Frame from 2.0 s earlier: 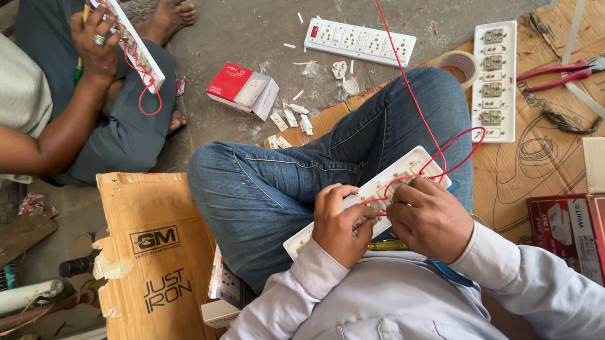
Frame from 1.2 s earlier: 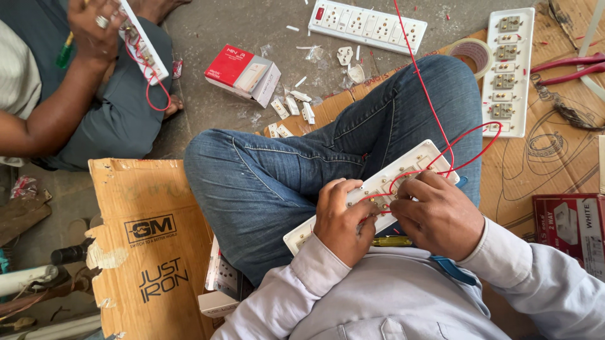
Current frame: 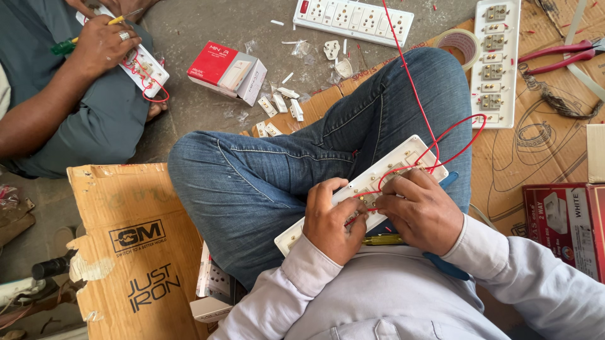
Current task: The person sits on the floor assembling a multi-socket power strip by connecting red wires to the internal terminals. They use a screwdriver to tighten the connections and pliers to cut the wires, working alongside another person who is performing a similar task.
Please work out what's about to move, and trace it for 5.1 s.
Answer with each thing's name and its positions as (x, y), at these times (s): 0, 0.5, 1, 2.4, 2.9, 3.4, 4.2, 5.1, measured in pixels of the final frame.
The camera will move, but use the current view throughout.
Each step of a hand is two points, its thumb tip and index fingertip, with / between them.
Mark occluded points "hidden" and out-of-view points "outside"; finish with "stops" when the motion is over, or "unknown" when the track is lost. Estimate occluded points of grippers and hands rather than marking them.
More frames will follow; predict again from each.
white power strip panel with red wiring: (365, 190) (363, 189) (360, 193) (356, 177) (353, 179) (358, 178) (409, 155) (378, 200)
long red wire: (420, 104) (419, 101) (415, 99) (372, 70) (376, 72) (374, 41) (384, 35) (384, 8)
small yellow screwdriver: (381, 240) (381, 240) (381, 240) (381, 190) hidden hidden (408, 234) (408, 234)
blue-handled wire cutter: (445, 264) (445, 264) (445, 264) (445, 264) (445, 264) (445, 264) (445, 264) (469, 246)
left hand: (361, 216)/(361, 207) (371, 219)/(355, 207) (364, 213)/(360, 206) (364, 196)/(361, 191) (359, 194)/(358, 188) (360, 194)/(364, 184) (399, 168)/(414, 155) (423, 101)/(442, 70)
right hand: (390, 216)/(378, 208) (385, 213)/(376, 205) (406, 237)/(402, 229) (410, 208)/(377, 196) (379, 218)/(373, 208) (380, 219)/(379, 206) (459, 229)/(453, 189) (465, 263)/(461, 204)

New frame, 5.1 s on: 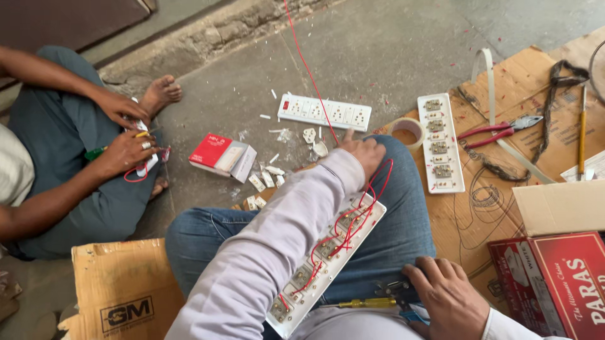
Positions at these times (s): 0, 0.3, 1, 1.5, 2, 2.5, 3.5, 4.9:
white power strip panel with red wiring: (329, 259) (329, 259) (326, 239) (309, 249) (293, 247) (298, 247) (297, 248) (317, 244)
long red wire: (325, 113) (306, 115) (234, 217) (219, 230) (230, 223) (226, 206) (238, 206) (244, 202)
blue-handled wire cutter: (408, 300) (410, 280) (413, 230) (373, 215) (348, 276) (342, 278) (347, 286) (337, 301)
left hand: (365, 177)/(375, 154) (374, 184)/(378, 179) (311, 314)/(305, 300) (290, 309)/(290, 298) (285, 303)/(282, 297) (289, 305)/(290, 297) (296, 323)/(295, 305) (294, 288)/(289, 272)
right hand: (415, 319)/(404, 262) (419, 311)/(410, 256) (422, 242)/(403, 229) (378, 230)/(365, 214) (368, 297)/(346, 275) (362, 300)/(342, 283) (368, 310)/(333, 273) (356, 321)/(320, 281)

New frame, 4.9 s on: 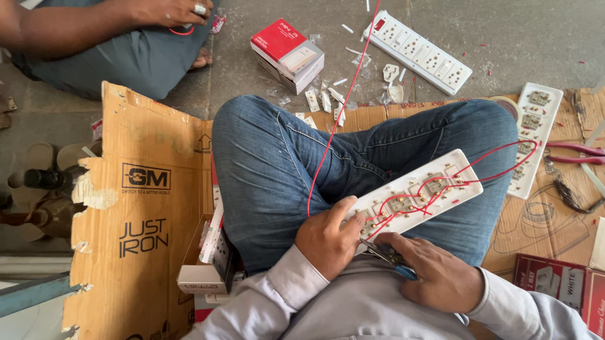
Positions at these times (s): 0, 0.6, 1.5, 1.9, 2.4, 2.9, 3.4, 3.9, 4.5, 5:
white power strip panel with red wiring: (405, 200) (400, 208) (398, 211) (400, 201) (386, 204) (382, 203) (382, 199) (380, 198) (379, 200) (384, 196)
long red wire: (338, 118) (342, 102) (351, 89) (332, 103) (301, 125) (299, 141) (307, 137) (306, 141) (313, 131) (386, 112)
blue-handled wire cutter: (395, 263) (394, 260) (395, 260) (406, 247) (417, 224) (420, 218) (394, 255) (377, 253) (400, 274) (387, 263)
left hand: (357, 232)/(361, 215) (362, 225)/(359, 221) (358, 220)/(351, 197) (362, 221)/(353, 198) (340, 248)/(345, 244) (326, 235)/(330, 229) (343, 244)/(338, 242) (344, 245)/(337, 243) (336, 244)/(338, 239) (352, 253)/(355, 249)
right hand: (408, 288)/(377, 235) (408, 286)/(379, 241) (410, 286)/(378, 239) (416, 276)/(393, 227) (424, 256)/(401, 223) (428, 247)/(404, 218) (403, 283)/(390, 266) (389, 278)/(368, 263) (411, 300)/(389, 246) (390, 281)/(378, 231)

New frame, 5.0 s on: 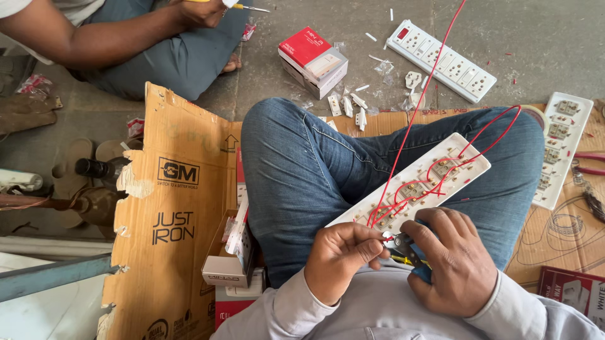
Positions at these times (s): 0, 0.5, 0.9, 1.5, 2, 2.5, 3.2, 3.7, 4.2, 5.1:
white power strip panel with red wiring: (408, 191) (408, 191) (424, 189) (434, 185) (434, 185) (434, 185) (434, 185) (421, 212) (422, 200) (412, 204)
long red wire: (416, 109) (394, 99) (356, 94) (429, 87) (421, 85) (430, 81) (515, 88) (498, 124) (465, 122) (463, 127)
blue-handled wire cutter: (414, 257) (418, 260) (470, 234) (469, 226) (464, 221) (475, 226) (495, 232) stops
left hand: (378, 246)/(381, 243) (409, 256)/(379, 248) (391, 230)/(382, 212) (439, 211)/(438, 203) (455, 224)/(434, 208) (448, 221)/(420, 212) (467, 219)/(468, 208) (409, 221)/(409, 215) (393, 219)/(396, 213) (382, 222)/(384, 206)
right hand: (416, 276)/(405, 225) (419, 274)/(410, 235) (463, 263)/(462, 216) (464, 255)/(464, 204) (461, 246)/(462, 210) (452, 253)/(458, 225) (462, 226)/(459, 216) (418, 215)/(413, 208) (399, 224)/(397, 216) (403, 226)/(403, 218)

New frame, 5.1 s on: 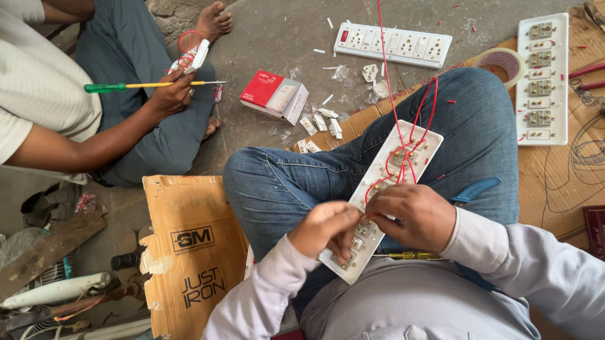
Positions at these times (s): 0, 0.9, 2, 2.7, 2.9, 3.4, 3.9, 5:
long red wire: (393, 109) (392, 103) (397, 109) (403, 116) (408, 115) (403, 116) (402, 120) (399, 119)
left hand: (356, 224)/(357, 207) (356, 230)/(351, 212) (357, 235)/(352, 223) (358, 226)/(358, 231) (362, 238)/(358, 229) (364, 235)/(359, 232) stops
right hand: (373, 222)/(371, 214) (375, 228)/(369, 221) (375, 227)/(367, 219) (392, 236)/(367, 220) (392, 236)/(375, 221) (387, 234)/(372, 224) (390, 231)/(371, 224) (387, 228)/(367, 224)

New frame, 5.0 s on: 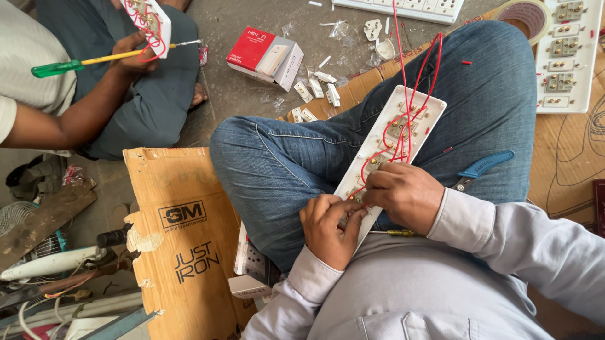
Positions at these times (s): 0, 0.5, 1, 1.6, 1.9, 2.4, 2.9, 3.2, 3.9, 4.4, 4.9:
white power strip panel with red wiring: (386, 162) (388, 161) (380, 160) (360, 171) (357, 170) (357, 172) (353, 168) (351, 170) (371, 197) (377, 166) (362, 189)
long red wire: (405, 87) (408, 89) (398, 88) (370, 74) (363, 74) (363, 78) (356, 71) (356, 66) (374, 52) (312, 110) (274, 168)
small yellow screwdriver: (398, 232) (398, 232) (398, 232) (397, 206) (363, 202) (359, 206) (359, 204) (364, 204) (458, 240) stops
blue-handled wire cutter: (479, 168) (479, 168) (479, 168) (479, 168) (479, 168) (479, 168) (479, 168) (479, 168) (479, 168) (483, 192) (505, 205)
left hand: (365, 212)/(357, 207) (361, 212)/(358, 208) (359, 215)/(354, 202) (361, 212)/(354, 205) (362, 211)/(357, 205) (360, 210)/(359, 206) (361, 210)/(360, 207) (357, 213)/(357, 208) (412, 187)/(407, 184) (368, 234)/(362, 234) (350, 261)/(343, 265)
right hand: (387, 207)/(366, 202) (381, 203)/(365, 203) (401, 216)/(387, 206) (422, 218)/(410, 200) (395, 210)/(366, 200) (390, 220)/(365, 208) (377, 220)/(381, 209) (374, 217)/(370, 207) (461, 247)/(438, 174) (486, 234)/(497, 174) (483, 243)/(514, 197)

